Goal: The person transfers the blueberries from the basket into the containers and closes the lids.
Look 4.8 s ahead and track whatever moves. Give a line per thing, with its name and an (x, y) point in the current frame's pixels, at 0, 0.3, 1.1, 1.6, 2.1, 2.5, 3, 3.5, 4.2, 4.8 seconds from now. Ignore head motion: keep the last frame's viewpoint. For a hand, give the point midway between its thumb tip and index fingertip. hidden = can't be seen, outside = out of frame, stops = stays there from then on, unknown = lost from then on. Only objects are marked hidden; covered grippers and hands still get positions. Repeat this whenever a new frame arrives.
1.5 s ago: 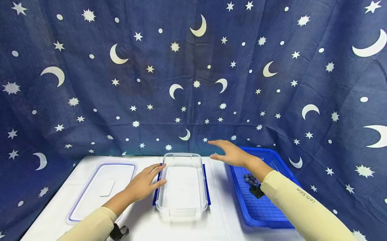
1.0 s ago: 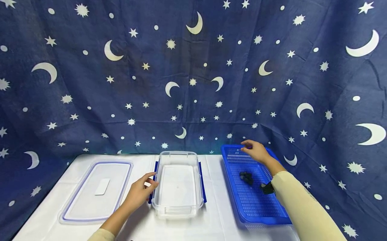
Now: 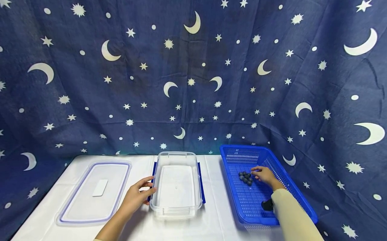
blueberry: hidden (250, 174) (249, 175) (250, 172) (245, 164) (238, 156) (225, 148) (212, 145) (202, 147) (192, 150)
right hand: (254, 173) (253, 175) (252, 176) (254, 174) (248, 164) (241, 156) (228, 149) (215, 145) (204, 148) (193, 150)

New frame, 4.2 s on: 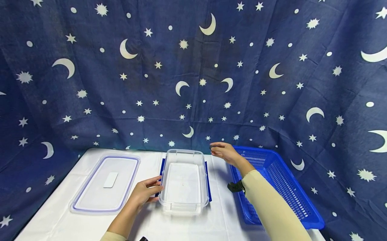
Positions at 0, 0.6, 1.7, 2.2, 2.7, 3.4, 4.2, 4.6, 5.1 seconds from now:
blueberry: (210, 147) (201, 148) (181, 155) (179, 161) (174, 163) (171, 168) stops
right hand: (213, 147) (202, 149) (182, 156) (179, 161) (175, 164) (178, 155) (253, 157) (258, 172) (254, 176)

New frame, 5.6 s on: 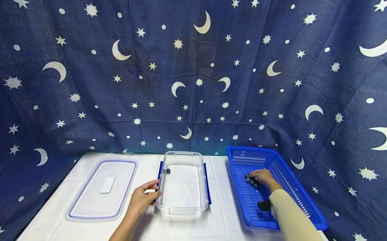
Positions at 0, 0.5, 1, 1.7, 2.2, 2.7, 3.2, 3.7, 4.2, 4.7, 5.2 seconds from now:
blueberry: (250, 176) (252, 174) (253, 172) (251, 168) (248, 166) (243, 163) (238, 159) (232, 156) (221, 152) (201, 152) (186, 156)
right hand: (253, 178) (255, 175) (256, 174) (253, 169) (250, 166) (244, 163) (241, 159) (235, 157) (223, 153) (203, 154) (187, 156)

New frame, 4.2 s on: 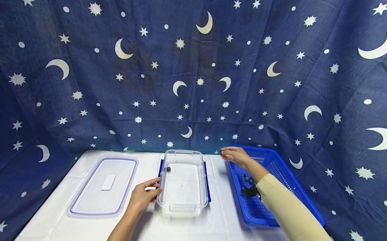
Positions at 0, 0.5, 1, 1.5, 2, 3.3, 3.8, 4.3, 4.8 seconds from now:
blueberry: (221, 151) (202, 151) (187, 155) (180, 161) (177, 166) (169, 165) stops
right hand: (223, 152) (203, 152) (188, 155) (180, 162) (177, 166) (217, 141) (252, 151) (255, 172) (250, 174)

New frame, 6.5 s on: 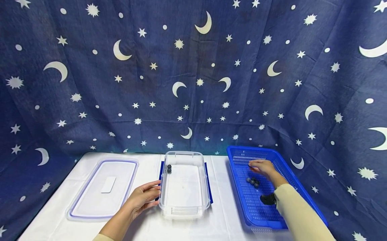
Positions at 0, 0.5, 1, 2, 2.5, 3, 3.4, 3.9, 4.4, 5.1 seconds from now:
blueberry: (250, 164) (245, 162) (243, 157) (234, 151) (228, 147) (214, 145) (205, 146) (194, 151) (186, 156) (179, 163)
right hand: (251, 166) (247, 162) (246, 157) (235, 152) (229, 148) (215, 146) (206, 148) (196, 152) (187, 155) (180, 163)

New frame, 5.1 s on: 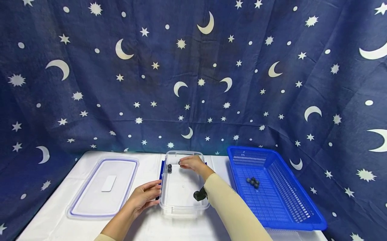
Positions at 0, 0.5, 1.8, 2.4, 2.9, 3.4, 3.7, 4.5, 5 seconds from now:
blueberry: (180, 163) (178, 166) (175, 171) stops
blueberry: (257, 182) (257, 182) (257, 182) (257, 182) (257, 182) (256, 180) (257, 180) (261, 178) (259, 169)
right hand: (180, 163) (178, 167) (239, 146) (263, 172) (262, 180) (259, 182) (260, 182) (263, 180) (262, 170)

